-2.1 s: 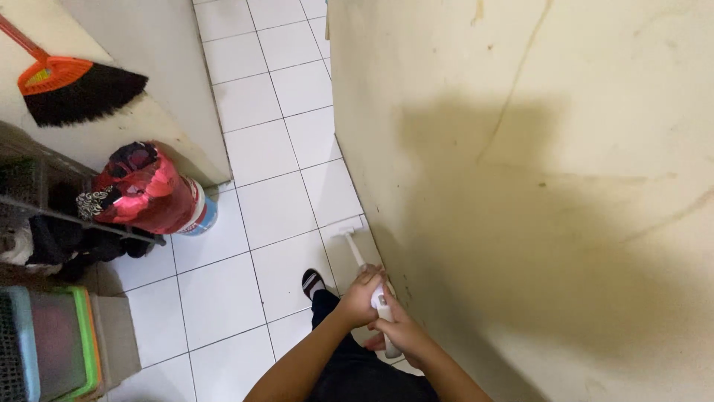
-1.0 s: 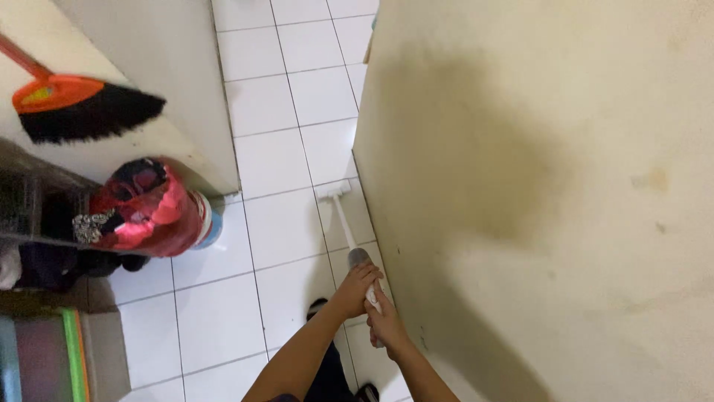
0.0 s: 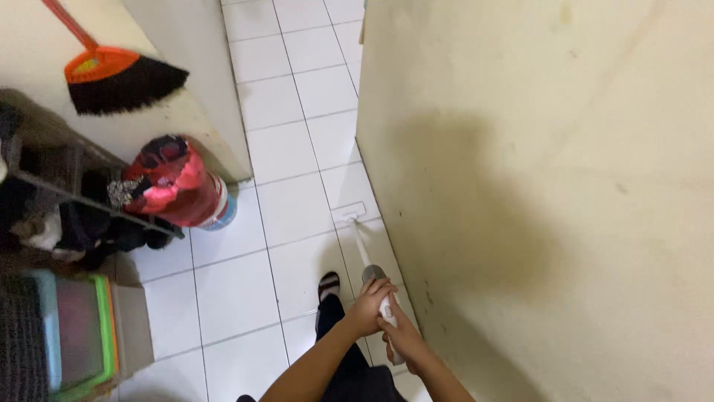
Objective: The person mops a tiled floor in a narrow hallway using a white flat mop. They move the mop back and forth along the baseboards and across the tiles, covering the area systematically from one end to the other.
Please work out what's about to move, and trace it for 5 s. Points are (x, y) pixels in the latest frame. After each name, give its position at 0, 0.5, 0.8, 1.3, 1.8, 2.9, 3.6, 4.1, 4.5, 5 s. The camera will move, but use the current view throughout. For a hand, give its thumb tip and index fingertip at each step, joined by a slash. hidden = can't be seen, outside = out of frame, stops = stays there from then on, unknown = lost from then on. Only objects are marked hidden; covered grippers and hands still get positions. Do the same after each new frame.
white flat mop with gray handle section: (370, 269) (396, 336) (386, 326) (352, 258) (333, 192) (361, 321) (373, 367) (342, 303) (319, 232) (322, 241)
left hand: (387, 316)/(397, 290) (419, 370)/(425, 337) (409, 366)/(412, 336) (370, 306)/(379, 276) (347, 238)/(357, 215) (377, 366)/(386, 335) outside/(401, 372) (355, 358)/(369, 322) (327, 281)/(340, 250) (333, 293)/(343, 261)
right hand: (380, 320)/(390, 294) (420, 376)/(423, 343) (402, 375)/(408, 344) (359, 301)/(367, 279) (338, 223)/(344, 212) (370, 381)/(377, 345) outside/(394, 389) (345, 364)/(356, 329) (314, 279)/(327, 255) (321, 289)/(332, 269)

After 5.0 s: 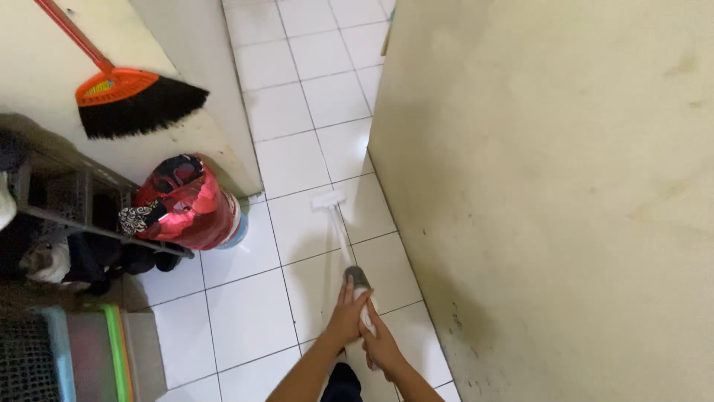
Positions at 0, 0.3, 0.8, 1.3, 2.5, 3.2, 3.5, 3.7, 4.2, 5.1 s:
white flat mop with gray handle section: (353, 268) (374, 341) outside outside (325, 243) (368, 394) outside outside (344, 340) (305, 202)
left hand: (364, 320)/(373, 287) (384, 397)/(395, 354) outside outside (340, 294)/(345, 258) outside/(399, 393) outside outside (356, 385)/(362, 344) (317, 245)/(323, 218)
right hand: (360, 323)/(367, 299) outside/(391, 370) outside outside (331, 284)/(337, 265) outside outside outside (350, 401)/(360, 366) (306, 229)/(315, 216)

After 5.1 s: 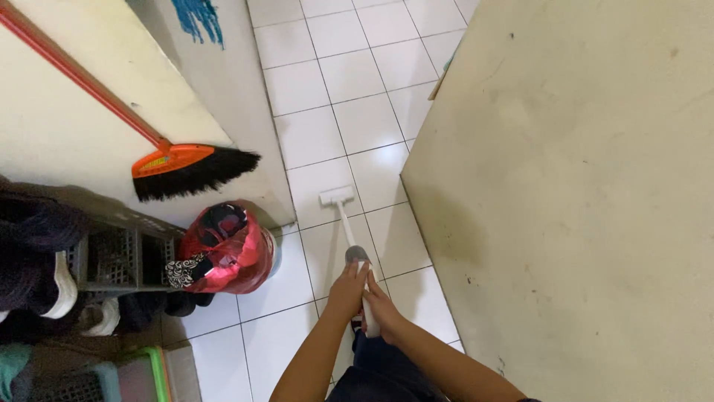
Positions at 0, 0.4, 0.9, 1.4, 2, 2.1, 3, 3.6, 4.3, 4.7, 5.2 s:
white flat mop with gray handle section: (354, 249) (367, 281) (374, 365) outside outside outside (356, 382) (341, 277) (335, 242) (337, 318) (313, 323)
left hand: (362, 289)/(369, 261) (377, 324)/(378, 290) outside/(393, 370) outside outside outside outside/(373, 378) (345, 320)/(356, 286) (342, 290)/(348, 258) (352, 359)/(354, 325) (326, 358)/(331, 333)
right hand: (362, 288)/(366, 268) (380, 324)/(378, 301) outside/(391, 392) outside outside outside outside (341, 325)/(350, 299) (336, 288)/(346, 265) (338, 372)/(354, 341) (311, 376)/(327, 346)

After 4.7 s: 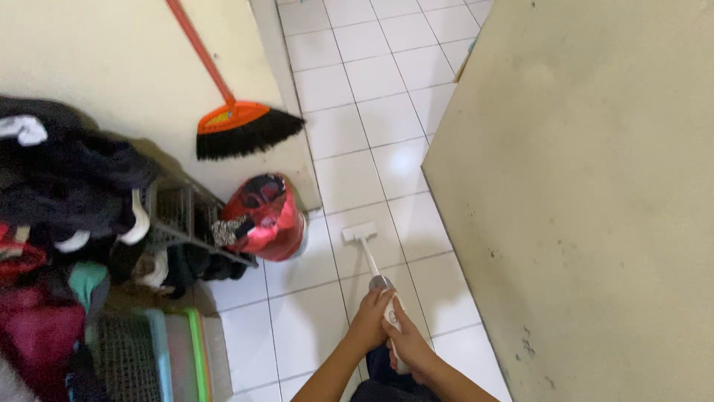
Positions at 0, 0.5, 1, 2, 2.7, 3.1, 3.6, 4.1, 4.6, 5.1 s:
white flat mop with gray handle section: (378, 279) (356, 283) (342, 213) (362, 313) (391, 395) outside outside (356, 317) (348, 309) (356, 389)
left hand: (393, 322)/(393, 289) (369, 319)/(373, 294) (353, 247)/(359, 227) (380, 354)/(383, 322) outside/(412, 398) outside outside (370, 360)/(375, 332) (358, 357)/(373, 329) outside
right hand: (385, 322)/(396, 298) (360, 326)/(370, 304) (345, 245)/(355, 230) (372, 362)/(382, 337) outside outside outside (358, 383)/(370, 347) (351, 375)/(363, 340) outside

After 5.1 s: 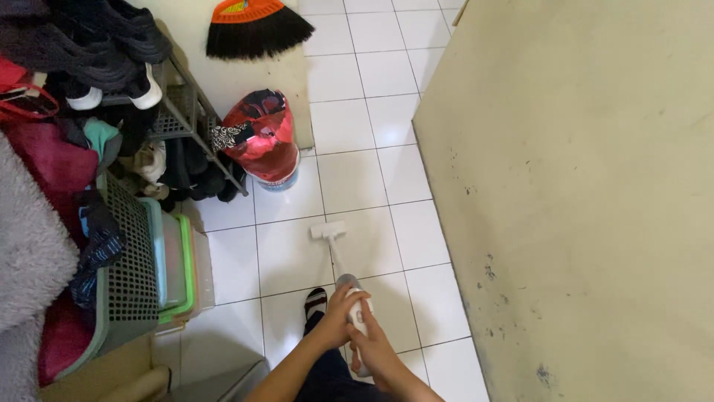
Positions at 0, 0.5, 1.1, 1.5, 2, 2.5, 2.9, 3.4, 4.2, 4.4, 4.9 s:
white flat mop with gray handle section: (345, 278) (330, 223) (314, 191) (330, 235) (358, 318) (371, 348) (352, 267) (332, 198) (354, 270) (363, 298) (356, 285)
left hand: (359, 326)/(369, 298) (338, 272)/(350, 245) (323, 234)/(333, 223) (336, 287)/(351, 259) (369, 373)/(382, 330) (382, 401)/(394, 360) (366, 314)/(372, 289) (335, 244)/(350, 221) (359, 329)/(377, 291) (364, 345)/(384, 311) (359, 341)/(377, 301)
right hand: (350, 327)/(363, 300) (331, 264)/(343, 247) (309, 232)/(324, 217) (330, 281)/(345, 262) (365, 375)/(380, 341) outside/(387, 374) (358, 319)/(367, 294) (331, 234)/(341, 219) (357, 325)/(370, 299) (364, 345)/(377, 319) (358, 337)/(371, 311)

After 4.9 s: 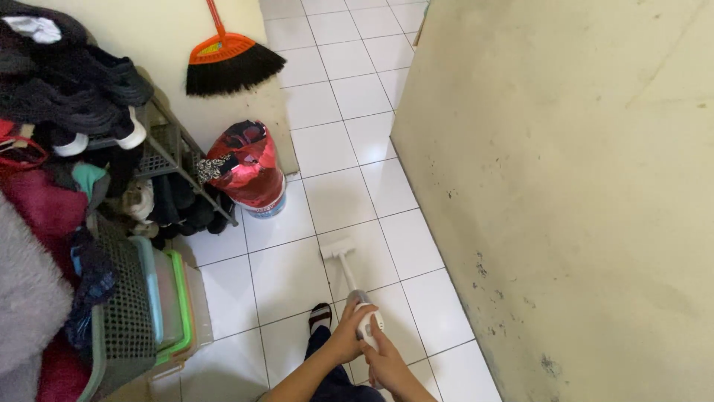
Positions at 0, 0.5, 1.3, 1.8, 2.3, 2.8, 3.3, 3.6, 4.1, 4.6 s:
white flat mop with gray handle section: (356, 294) (330, 213) (362, 284) (399, 355) (377, 284) (344, 202) (364, 241) (396, 296) (442, 345) (396, 268)
left hand: (365, 349)/(378, 308) (337, 264)/(349, 233) (374, 336)/(384, 300) (411, 397)/(420, 358) (388, 333)/(398, 300) (344, 251)/(358, 222) (372, 303)/(380, 261) (412, 345)/(415, 306) (460, 377)/(464, 351) (415, 309)/(417, 286)
right hand: (363, 343)/(373, 318) (333, 248)/(343, 233) (370, 332)/(382, 310) outside/(420, 372) (389, 337)/(396, 311) (346, 236)/(357, 221) (369, 290)/(379, 268) (409, 349)/(419, 319) (468, 398)/(464, 364) (415, 321)/(415, 296)

